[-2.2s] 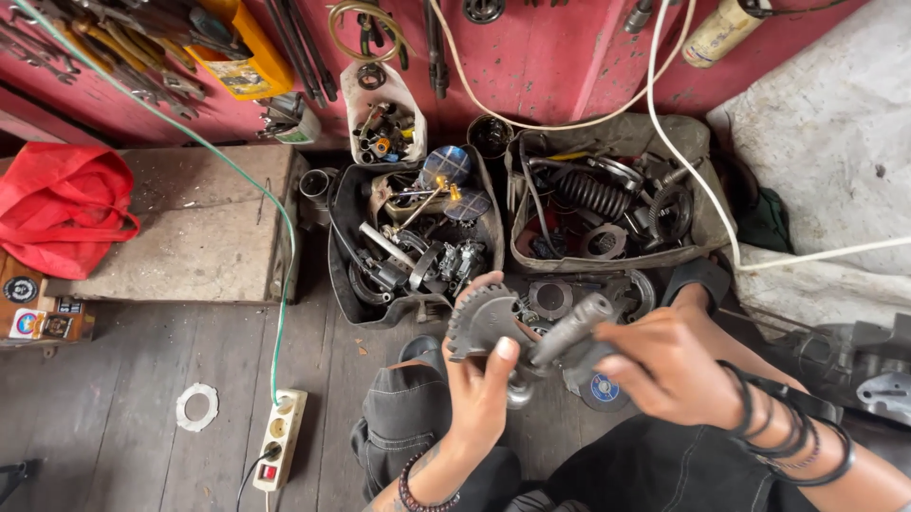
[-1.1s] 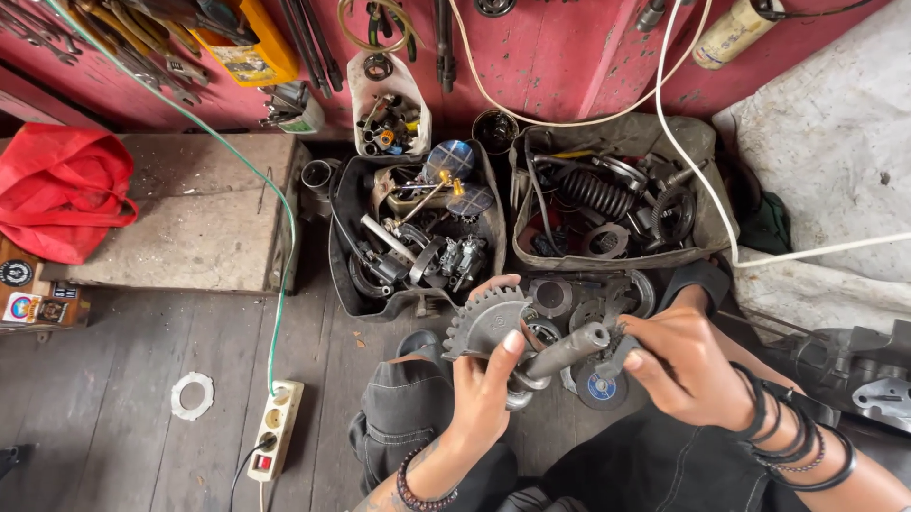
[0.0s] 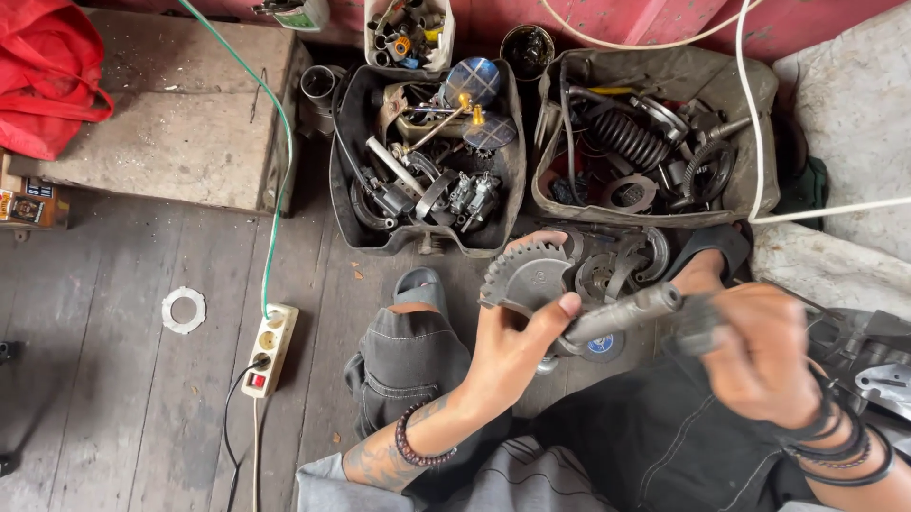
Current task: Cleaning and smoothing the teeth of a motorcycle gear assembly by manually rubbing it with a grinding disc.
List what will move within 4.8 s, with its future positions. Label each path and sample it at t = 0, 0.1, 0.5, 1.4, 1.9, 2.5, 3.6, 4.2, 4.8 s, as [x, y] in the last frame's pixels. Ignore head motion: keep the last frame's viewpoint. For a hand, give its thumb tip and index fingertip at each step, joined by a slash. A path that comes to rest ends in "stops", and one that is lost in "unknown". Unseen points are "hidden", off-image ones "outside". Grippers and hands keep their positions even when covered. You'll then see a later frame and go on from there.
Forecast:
metal sector gear with shaft: [561, 306] [581, 321] [571, 326] [558, 334] [558, 345] [543, 315] [545, 326] [548, 323] [549, 312]
dark gray wire brush: [697, 327] [645, 302] [784, 274] [673, 305] [683, 295] [628, 339] [571, 379] [646, 370] [580, 362]
left hand: [573, 304]/[563, 240] [593, 325]/[579, 247] [605, 336]/[535, 233] [613, 374]/[515, 294] [609, 383]/[503, 299] [561, 328]/[508, 226] [532, 286]/[567, 243] [538, 282]/[574, 243] [535, 289]/[548, 231]
right hand: [683, 324]/[690, 332] [673, 313]/[666, 304] [767, 290]/[717, 295] [667, 320]/[664, 351] [691, 309]/[678, 335] [637, 347]/[631, 314] [602, 371]/[616, 358] [643, 363]/[641, 345] [599, 365]/[605, 358]

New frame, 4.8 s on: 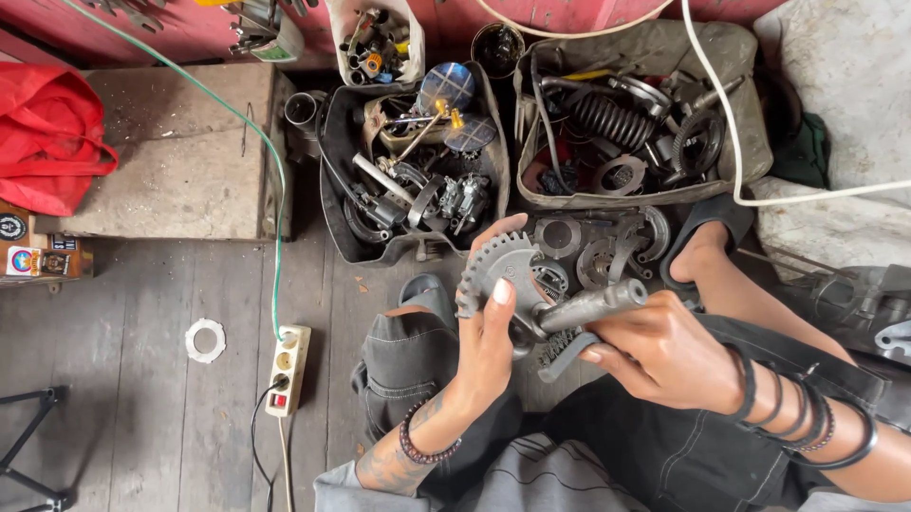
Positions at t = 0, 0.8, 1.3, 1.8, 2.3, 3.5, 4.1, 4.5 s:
metal sector gear with shaft: [530, 304] [559, 362] [580, 373] [579, 372] [581, 371] [585, 382] stops
dark gray wire brush: [572, 351] [619, 338] [615, 342] [618, 332] [611, 348] [613, 359] [644, 277] [616, 313]
left hand: [512, 283]/[523, 227] [535, 381]/[558, 250] [558, 390]/[595, 283] [565, 414]/[585, 277] [568, 399]/[593, 287] [580, 420]/[598, 298] [557, 389]/[590, 276] [577, 416]/[565, 259]
right hand: [591, 352]/[597, 345] [632, 331]/[648, 335] [618, 348]/[634, 326] [619, 333]/[639, 319] [611, 362]/[639, 337] [613, 372]/[643, 337] [643, 298]/[657, 273] [625, 327]/[633, 314]

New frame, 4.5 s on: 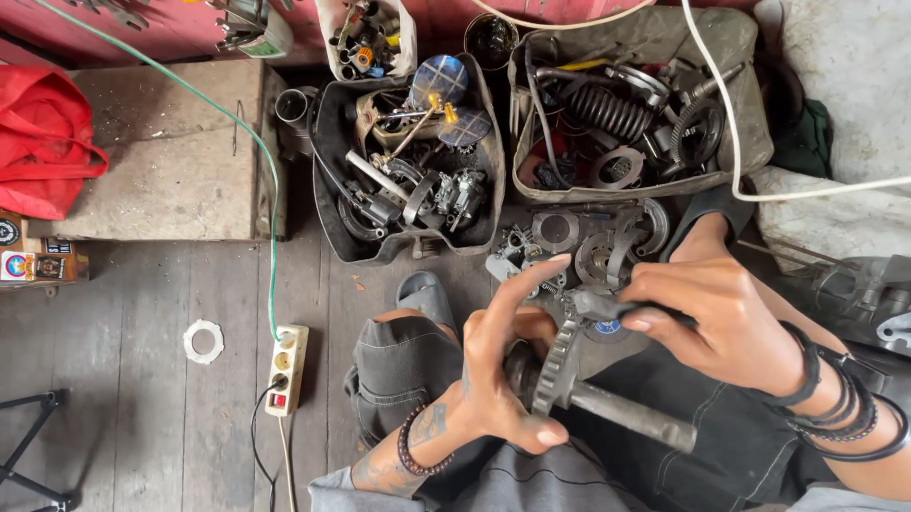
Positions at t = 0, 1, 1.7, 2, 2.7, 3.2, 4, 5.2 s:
metal sector gear with shaft: [572, 380] [584, 406] [561, 339] [545, 337] [558, 354] [561, 363] [543, 318] [605, 321]
dark gray wire brush: [612, 307] [633, 320] [639, 273] [649, 287] [673, 250] [662, 263] [662, 297] [644, 306]
left hand: [568, 420]/[557, 254] [614, 419]/[584, 252] [571, 319]/[586, 282] [544, 304]/[548, 307] [567, 330]/[563, 338] [582, 345]/[576, 348] [521, 292]/[538, 274] [597, 402]/[599, 251]
right hand: [621, 322]/[630, 308] [614, 359]/[617, 337] [615, 302]/[618, 283] [621, 298]/[649, 273] [628, 297]/[662, 270] [633, 301]/[659, 286] [644, 306]/[653, 290] [620, 333]/[647, 295]

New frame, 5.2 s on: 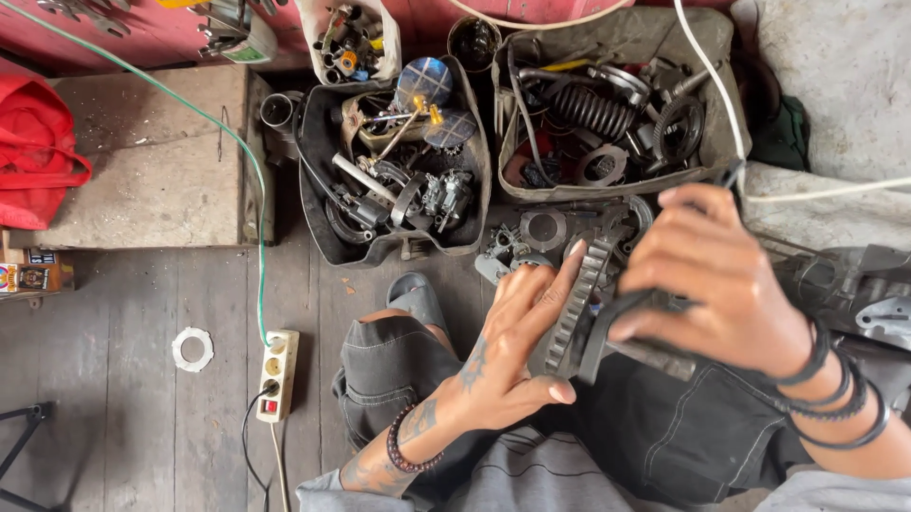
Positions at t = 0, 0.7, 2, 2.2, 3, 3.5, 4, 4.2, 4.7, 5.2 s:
metal sector gear with shaft: [587, 319] [594, 321] [582, 319] [582, 328] [579, 316] [581, 329] [568, 314] [567, 310] [554, 306] [553, 302]
dark gray wire brush: [626, 304] [639, 285] [632, 257] [621, 306] [634, 255] [615, 298] [608, 256] [609, 253] [599, 259] [605, 238]
left hand: [579, 398]/[580, 251] [591, 415]/[588, 260] [581, 406]/[571, 254] [584, 412]/[576, 255] [589, 402]/[575, 255] [581, 401]/[575, 255] [542, 353]/[559, 242] [516, 345]/[555, 247] [536, 344]/[551, 231] [554, 326]/[548, 226]
right hand: [604, 331]/[629, 293] [624, 312]/[649, 283] [611, 303]/[635, 264] [604, 346]/[622, 299] [617, 291]/[646, 260] [600, 330]/[627, 291] [586, 292]/[623, 258] [584, 285]/[621, 250] [575, 284]/[612, 250] [589, 268]/[622, 239]

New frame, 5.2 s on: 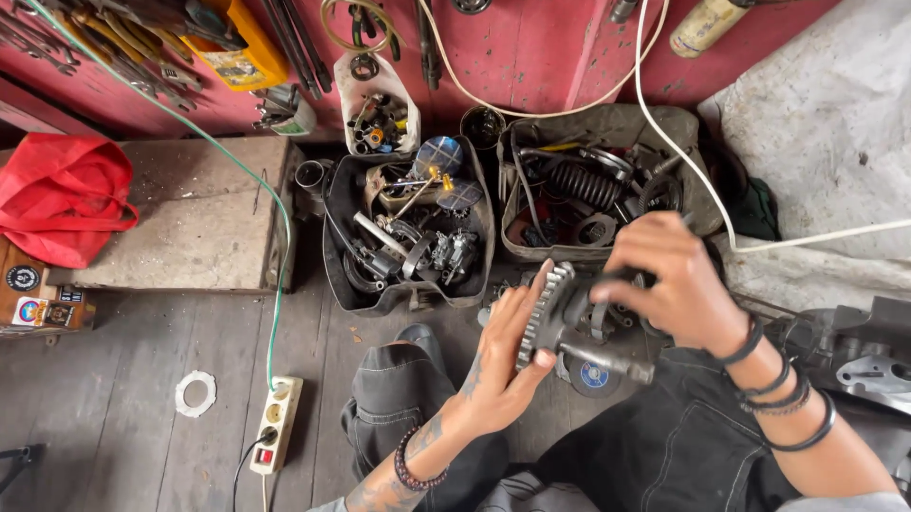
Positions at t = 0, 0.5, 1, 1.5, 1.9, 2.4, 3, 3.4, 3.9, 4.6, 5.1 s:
metal sector gear with shaft: [558, 330] [562, 336] [558, 338] [561, 343] [555, 338] [556, 340] [569, 324] [609, 326] [592, 343] [551, 331] [542, 328]
dark gray wire brush: [601, 284] [603, 321] [610, 287] [601, 321] [605, 314] [594, 330] [631, 361] [743, 274] [730, 279] [598, 337] [637, 284]
left hand: [559, 348]/[553, 268] [568, 357]/[557, 271] [566, 348]/[557, 271] [562, 348]/[567, 278] [553, 341]/[561, 276] [550, 333]/[563, 282] [525, 296]/[585, 315] [622, 401]/[575, 278] [590, 394]/[561, 281] [513, 348]/[553, 275] [504, 345]/[545, 270]
right hand: [587, 309]/[615, 286] [591, 335]/[622, 305] [606, 307]/[630, 285] [596, 326]/[607, 304] [596, 322]/[623, 315] [596, 341]/[608, 320] [629, 363]/[593, 326] [689, 295]/[659, 292] [683, 307]/[637, 311] [616, 333]/[634, 324] [639, 299]/[653, 291]

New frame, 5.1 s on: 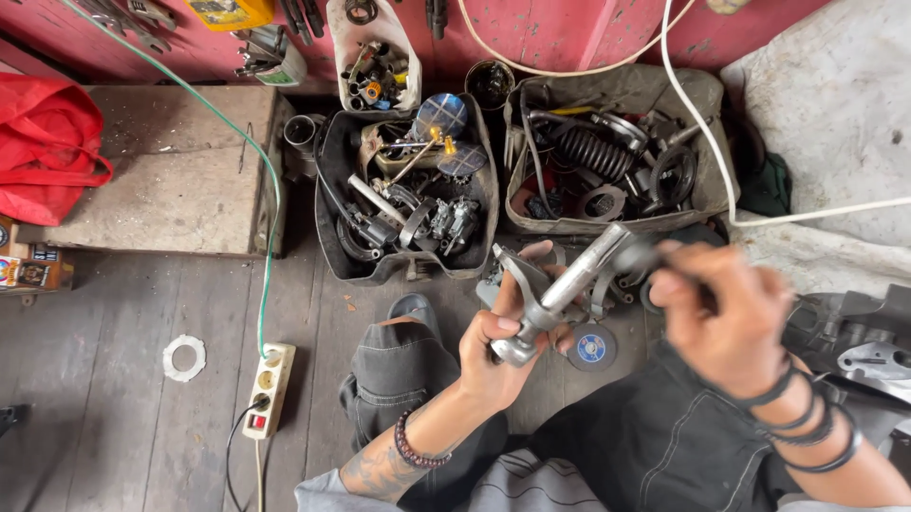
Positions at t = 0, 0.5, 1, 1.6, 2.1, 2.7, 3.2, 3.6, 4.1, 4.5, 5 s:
metal sector gear with shaft: [544, 304] [575, 317] [615, 256] [564, 290] [572, 331] [584, 331] [582, 329] [595, 328] [620, 302] [574, 310] [548, 308]
dark gray wire brush: [648, 260] [677, 292] [765, 228] [653, 330] [656, 318] [650, 336] [694, 336] [668, 370] [755, 302] [699, 287] [641, 306]
left hand: [504, 323]/[549, 243] [523, 314]/[575, 251] [555, 290]/[563, 242] [556, 327]/[569, 246] [571, 362]/[604, 295] [605, 382]/[588, 286] [611, 372]/[587, 280] [616, 382]/[576, 274] [601, 357]/[612, 288] [594, 340]/[604, 341] [582, 326]/[557, 289]
right hand: [649, 276]/[665, 268] [635, 307]/[630, 261] [715, 243]/[689, 234] [624, 378]/[620, 334] [657, 320]/[655, 302] [636, 369]/[653, 313] [675, 362]/[657, 300] [597, 373]/[605, 306] [651, 326]/[637, 264] [634, 352]/[624, 260] [605, 337]/[646, 292]

